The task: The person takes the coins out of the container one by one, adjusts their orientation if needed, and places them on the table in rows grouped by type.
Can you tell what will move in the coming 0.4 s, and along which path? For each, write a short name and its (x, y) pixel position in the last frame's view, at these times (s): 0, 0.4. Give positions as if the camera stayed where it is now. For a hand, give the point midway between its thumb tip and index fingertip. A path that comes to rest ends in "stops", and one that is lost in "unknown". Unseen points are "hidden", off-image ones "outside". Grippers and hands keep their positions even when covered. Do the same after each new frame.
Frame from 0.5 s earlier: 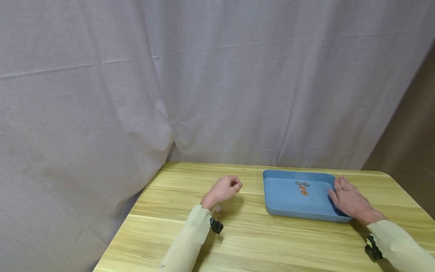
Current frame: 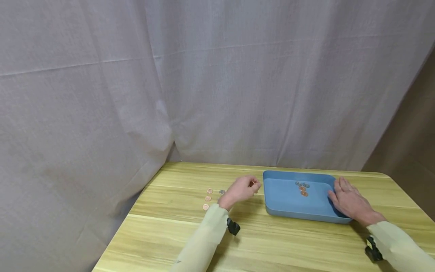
left hand: (267, 185) (284, 183)

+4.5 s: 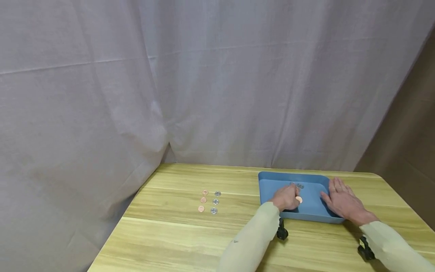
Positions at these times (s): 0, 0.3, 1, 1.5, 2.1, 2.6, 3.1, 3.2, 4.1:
copper coin: (299, 199) (300, 200) (296, 195) (288, 192) (272, 195) (250, 198) (228, 204) (223, 206) (201, 218)
left hand: (304, 199) (308, 197) (300, 193) (292, 189) (276, 192) (256, 195) (233, 201) (228, 204) (209, 214)

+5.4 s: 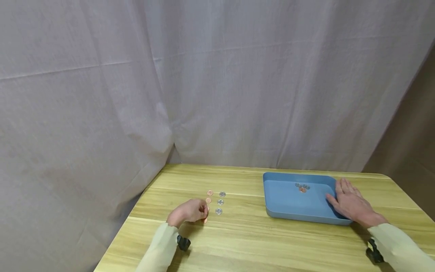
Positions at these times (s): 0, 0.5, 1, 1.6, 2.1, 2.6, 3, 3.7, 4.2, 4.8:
left hand: (214, 214) (225, 205) (245, 201) (271, 193) (288, 191) (300, 194) (305, 193) (311, 188) stops

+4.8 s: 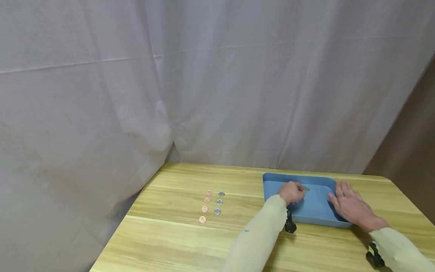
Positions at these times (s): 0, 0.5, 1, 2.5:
left hand: (311, 190) (308, 195) (305, 199) (307, 191)

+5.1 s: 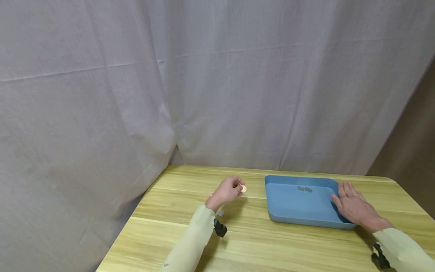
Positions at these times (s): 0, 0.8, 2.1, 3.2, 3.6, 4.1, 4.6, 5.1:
copper coin: (243, 188) (225, 201) (204, 229) stops
left hand: (250, 186) (232, 198) (212, 226) (213, 227) (221, 216) (238, 208) (258, 198) (270, 194)

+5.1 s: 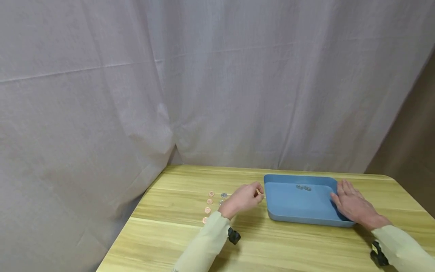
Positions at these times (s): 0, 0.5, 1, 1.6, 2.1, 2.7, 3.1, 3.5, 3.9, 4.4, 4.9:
silver coin: (299, 187) (299, 187) (299, 187) hidden hidden hidden hidden (295, 193) stops
left hand: (269, 194) (284, 191) (294, 189) (304, 191) (306, 188) (306, 188) (303, 191) (299, 193) (303, 193) (299, 191) (299, 189)

